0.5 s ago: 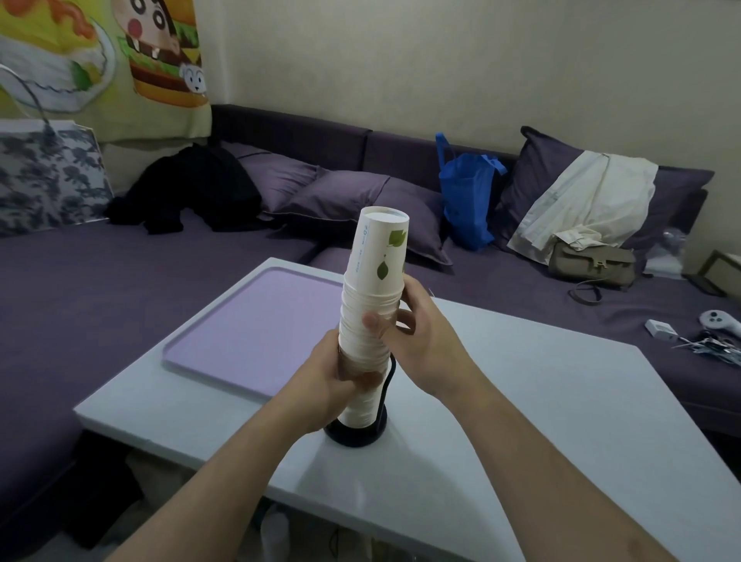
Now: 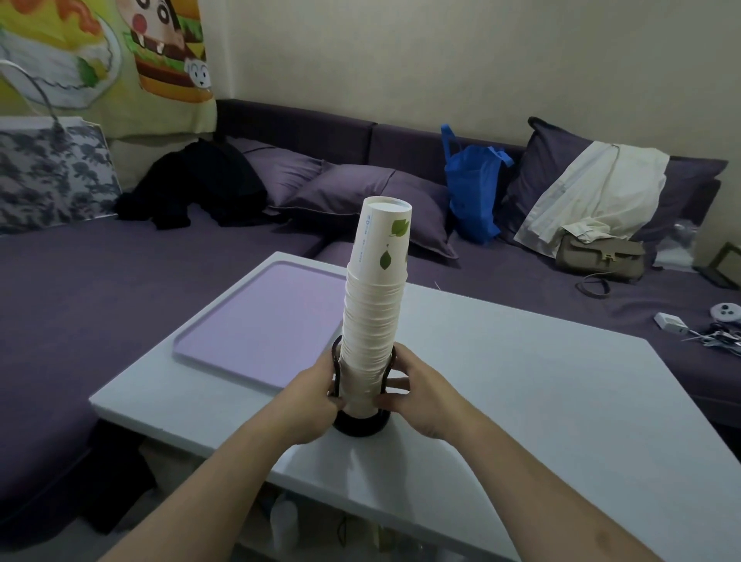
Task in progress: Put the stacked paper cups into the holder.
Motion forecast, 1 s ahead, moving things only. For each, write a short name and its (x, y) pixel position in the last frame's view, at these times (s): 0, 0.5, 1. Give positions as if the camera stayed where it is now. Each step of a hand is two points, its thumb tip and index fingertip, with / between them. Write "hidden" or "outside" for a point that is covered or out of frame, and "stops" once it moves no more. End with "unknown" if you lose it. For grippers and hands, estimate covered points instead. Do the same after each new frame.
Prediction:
stack of white paper cups with leaf print: (373, 307) (318, 253) (275, 256)
black wire cup holder: (361, 413) (303, 356) (273, 351)
left hand: (343, 397)/(352, 339) (281, 338)/(294, 316) (254, 334)/(272, 319)
right hand: (375, 400)/(371, 349) (317, 344)/(316, 299) (285, 337)/(283, 297)

